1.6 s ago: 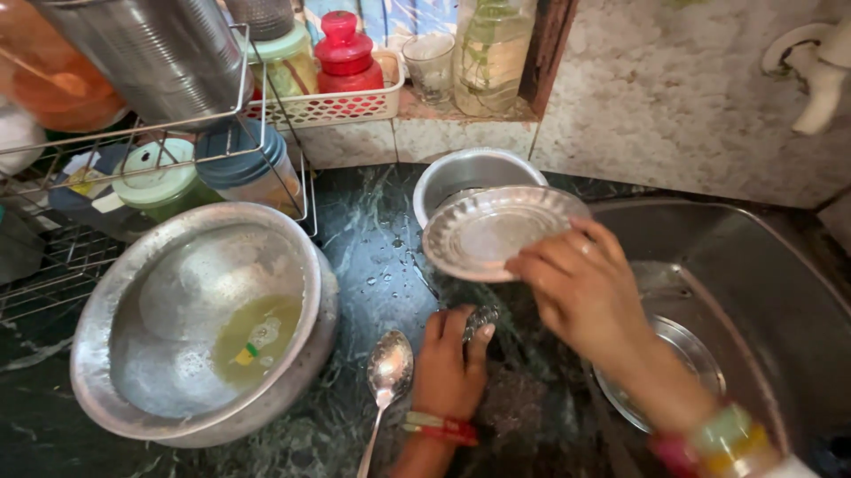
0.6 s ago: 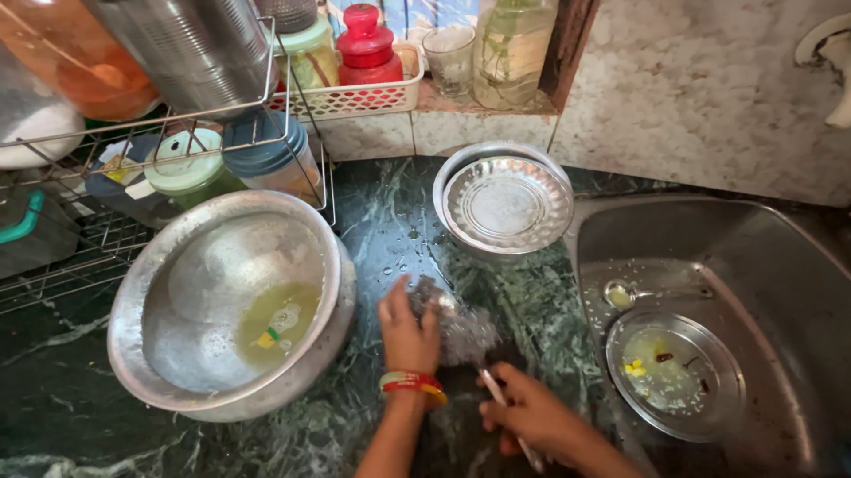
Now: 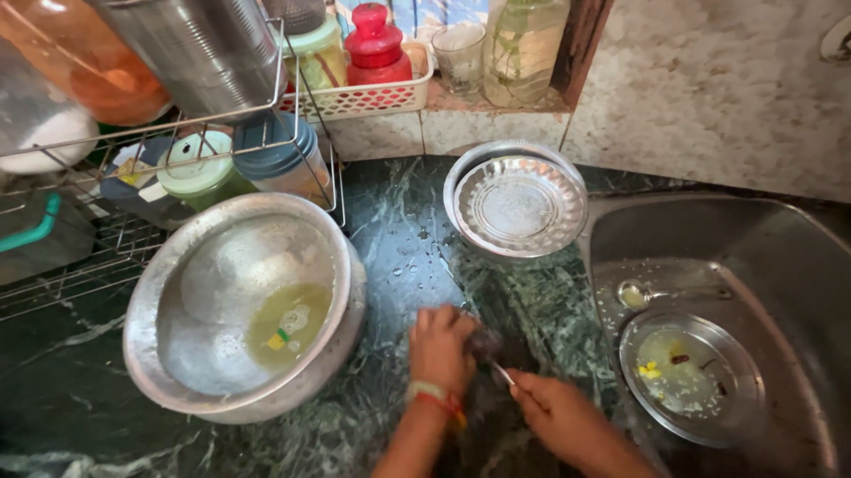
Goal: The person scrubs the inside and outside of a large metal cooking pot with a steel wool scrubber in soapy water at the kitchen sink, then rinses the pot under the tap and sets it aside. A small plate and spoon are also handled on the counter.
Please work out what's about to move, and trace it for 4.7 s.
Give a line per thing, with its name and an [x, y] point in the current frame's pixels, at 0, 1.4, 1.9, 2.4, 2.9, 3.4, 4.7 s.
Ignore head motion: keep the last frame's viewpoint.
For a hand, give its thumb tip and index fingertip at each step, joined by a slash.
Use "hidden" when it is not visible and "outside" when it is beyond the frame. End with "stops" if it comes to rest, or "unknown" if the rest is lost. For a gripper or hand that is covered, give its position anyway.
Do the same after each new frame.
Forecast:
steel serving spoon: [500, 369] [491, 362] [522, 329] [516, 337] [511, 345] [545, 365] [408, 244]
steel wool scrubber: [480, 343] [484, 329] [440, 312] [483, 314] [485, 310] hidden [475, 338]
left hand: [471, 343]/[477, 328] [472, 341]/[471, 323] [424, 275]/[419, 258] [534, 349]/[532, 333] [485, 314]/[486, 298] [534, 340]/[517, 344] [475, 338]/[450, 305]
right hand: [513, 391]/[504, 376] [504, 389]/[498, 373] [544, 379]/[529, 344] [548, 391]/[533, 366] [547, 387]/[526, 349] [549, 388]/[541, 372] [563, 329]/[570, 287]

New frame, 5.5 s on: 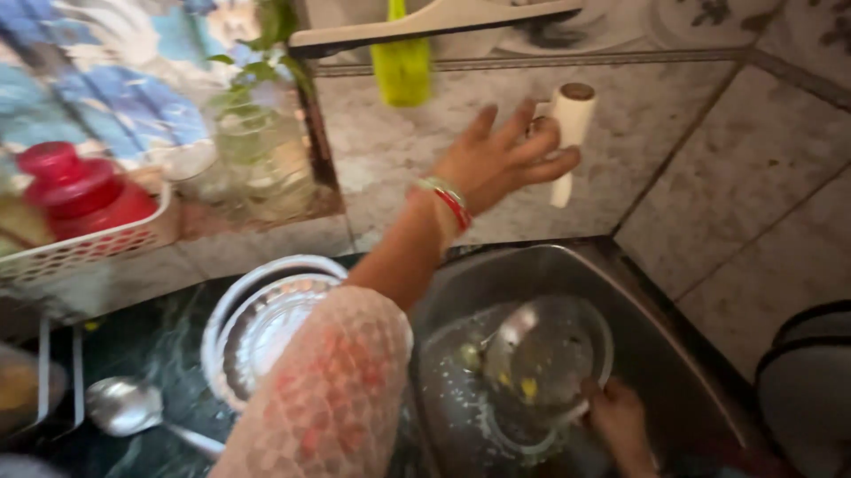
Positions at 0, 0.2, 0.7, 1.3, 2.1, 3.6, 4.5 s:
wide-rimmed steel plate: [548, 361] [551, 310] [526, 302] [556, 310] [579, 310] outside outside
cream plastic tap: [569, 133] [586, 130] [576, 160] [576, 150] [576, 137] stops
left hand: [523, 163]/[576, 149] [537, 126]/[594, 140] [595, 116]/[590, 111] [586, 131]/[586, 127] [544, 196]/[577, 164] outside/[292, 465] outside
right hand: [589, 386]/[589, 397] [610, 339]/[598, 349] [618, 290]/[599, 285] [622, 273]/[611, 270] [633, 339]/[666, 325] [386, 451]/[396, 422] [388, 436]/[393, 421]

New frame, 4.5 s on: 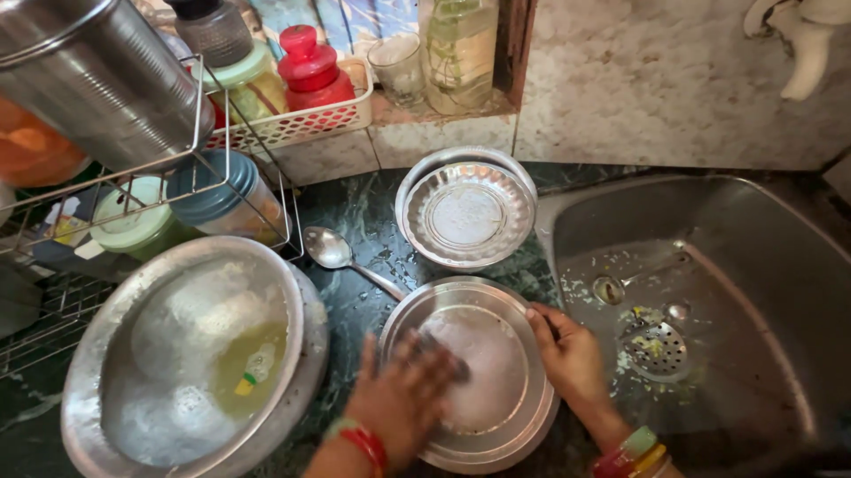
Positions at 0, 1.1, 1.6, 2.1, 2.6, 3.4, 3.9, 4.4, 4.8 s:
steel wool scrubber: [443, 358] [431, 323] [503, 393] [500, 392] [462, 409] [465, 334] [446, 317] [427, 299] [410, 284]
wide-rimmed steel plate: [468, 373] [470, 375] [465, 371] [466, 366] [476, 378] [479, 377] [467, 359] [420, 292] [481, 326]
left hand: [454, 402]/[464, 353] [432, 352]/[434, 324] [502, 464]/[519, 416] [495, 462]/[507, 410] [465, 460]/[464, 412] [466, 387]/[472, 330] [487, 463]/[509, 417] [581, 316]/[536, 286] [384, 240]/[393, 247]
right hand: [532, 316]/[532, 309] [525, 324]/[534, 312] [527, 320]/[535, 310] [530, 346]/[541, 308] [528, 346]/[539, 309] [537, 330]/[532, 308] [543, 354]/[536, 323] [514, 340]/[545, 335] [501, 363]/[547, 345]

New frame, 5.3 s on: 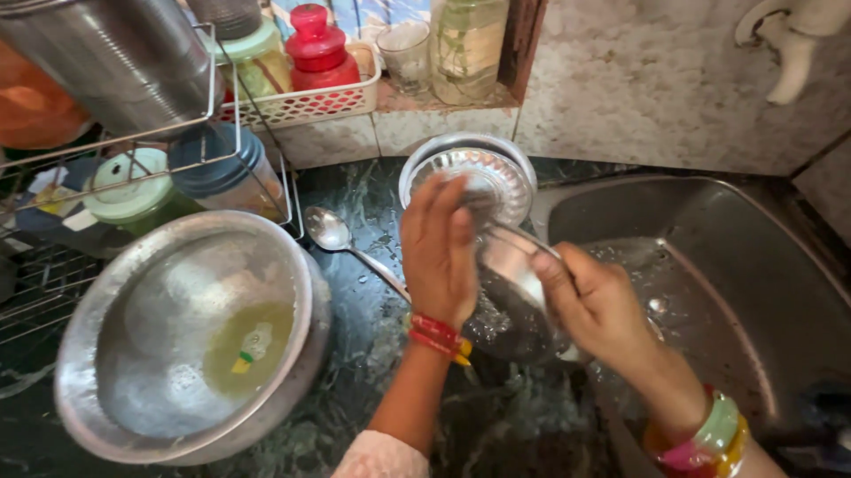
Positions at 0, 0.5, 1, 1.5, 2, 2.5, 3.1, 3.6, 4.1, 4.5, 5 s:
steel wool scrubber: [476, 212] [489, 242] [501, 349] [529, 352] [407, 325] [435, 332] [435, 332] [413, 341] [452, 341] [460, 323] [470, 300]
wide-rimmed steel plate: [508, 289] [520, 280] [487, 350] [492, 362] [508, 352] [482, 221] [464, 180] stops
round steel ladle: [608, 277] [608, 277] [608, 277] [608, 277] [608, 277] [608, 277] [608, 277] [605, 291] [597, 260] [621, 310] [441, 288]
left hand: [465, 221]/[462, 194] [489, 262]/[479, 220] [500, 367]/[508, 338] [532, 392]/[552, 358] [410, 333]/[404, 306] [406, 237]/[407, 225] [440, 288]/[435, 283] [436, 389]/[446, 324] [445, 342]/[443, 307] [498, 328]/[502, 318] [452, 278]/[467, 285]
right hand: [537, 272]/[550, 292] [572, 255]/[570, 290] [563, 317]/[544, 321] [568, 317]/[550, 319] [569, 327]/[559, 311] [541, 280]/[516, 264] [619, 298]/[617, 274] [645, 302]/[638, 290] [633, 284]/[618, 266] [544, 354]/[536, 342] [515, 336]/[505, 321]

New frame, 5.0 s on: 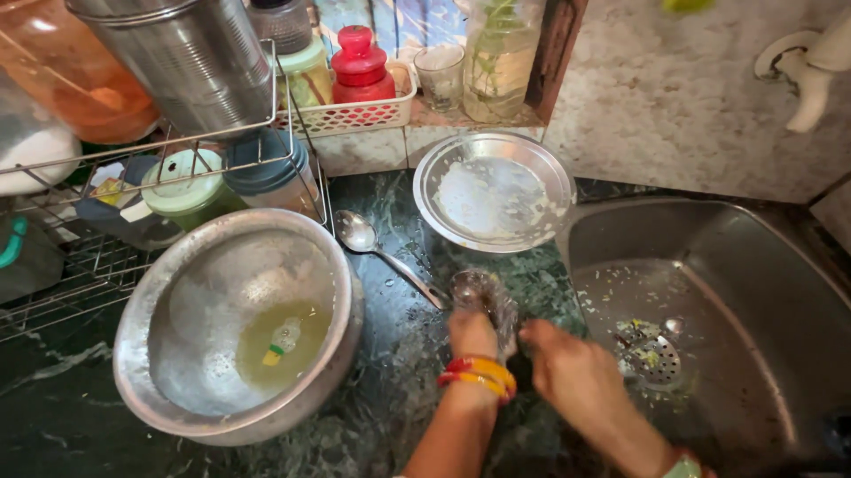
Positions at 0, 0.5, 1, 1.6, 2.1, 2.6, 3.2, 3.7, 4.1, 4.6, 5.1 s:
steel wool scrubber: [495, 308] [469, 330] [445, 404] [458, 370] [648, 399] [648, 399] [648, 399] [648, 399] [648, 399] [620, 325] [568, 215]
wide-rimmed steel plate: [493, 191] [493, 191] [493, 191] [493, 191] [493, 191] [443, 177] [385, 175] [392, 182] stops
round steel ladle: [473, 291] [481, 202] [479, 201] [479, 201] [479, 201] [439, 206] [381, 219] [348, 229] [360, 317] [360, 308] [360, 308]
large aluminium cooking pot: [237, 325] [237, 325] [253, 328] [495, 365] [646, 395] [626, 361] [606, 322] [610, 325] [582, 292] stops
left hand: [477, 286]/[491, 294] [471, 308]/[462, 296] [447, 375]/[438, 349] [475, 371]/[457, 328] [472, 240]/[459, 246] [423, 219]/[399, 223] [376, 224]/[365, 241] [369, 279]/[378, 289] [346, 360]/[328, 360] [616, 353]/[632, 321] [526, 269]/[531, 265]
right hand: [541, 343]/[531, 328] [503, 204]/[515, 210] [341, 299]/[340, 276] [540, 283]/[516, 256] [727, 335]/[716, 317] [713, 297]/[702, 284] [705, 329]/[734, 255] [703, 303]/[723, 242] [661, 252]/[674, 194] [644, 250]/[609, 190] [598, 222]/[566, 180]

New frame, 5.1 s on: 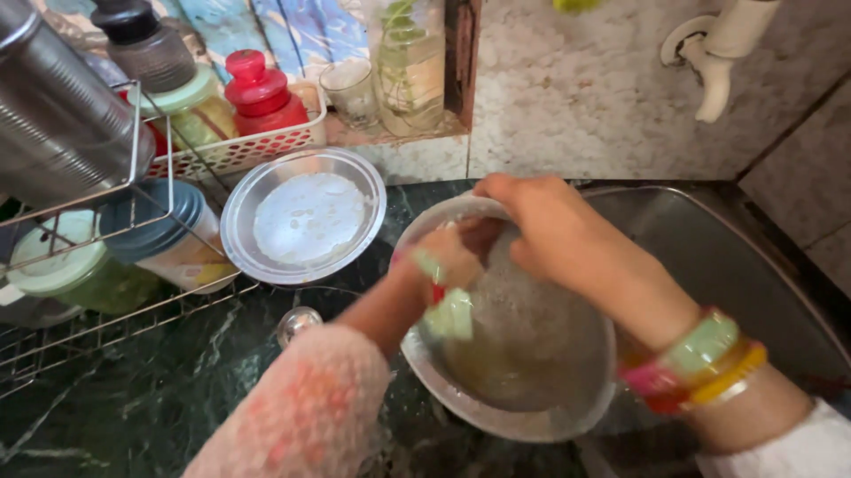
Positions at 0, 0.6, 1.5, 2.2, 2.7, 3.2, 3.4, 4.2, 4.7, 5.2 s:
steel wool scrubber: [487, 239] [540, 409] [584, 421] [541, 408] [515, 400] [493, 440] [577, 450] [455, 374] [564, 358] [542, 273]
large aluminium cooking pot: [508, 319] [515, 332] [527, 313] [513, 299] [516, 303] [516, 324] [507, 317] [522, 321] [520, 321] [517, 317]
left hand: [473, 280]/[478, 274] [556, 388]/[550, 374] [588, 430]/[600, 377] [434, 224]/[446, 219] [506, 406]/[518, 374] [489, 418]/[508, 394] [584, 432]/[596, 384] [433, 390]/[456, 351] [598, 365]/[564, 313] [571, 256]/[558, 225]
right hand: [518, 243]/[479, 201] [550, 270]/[498, 210] [598, 299]/[570, 215] [569, 259]/[521, 181] [578, 261]/[529, 190] [563, 278]/[525, 202] [564, 297]/[539, 210] [565, 269]/[516, 198] [528, 237]/[510, 200] [519, 216]/[504, 201]

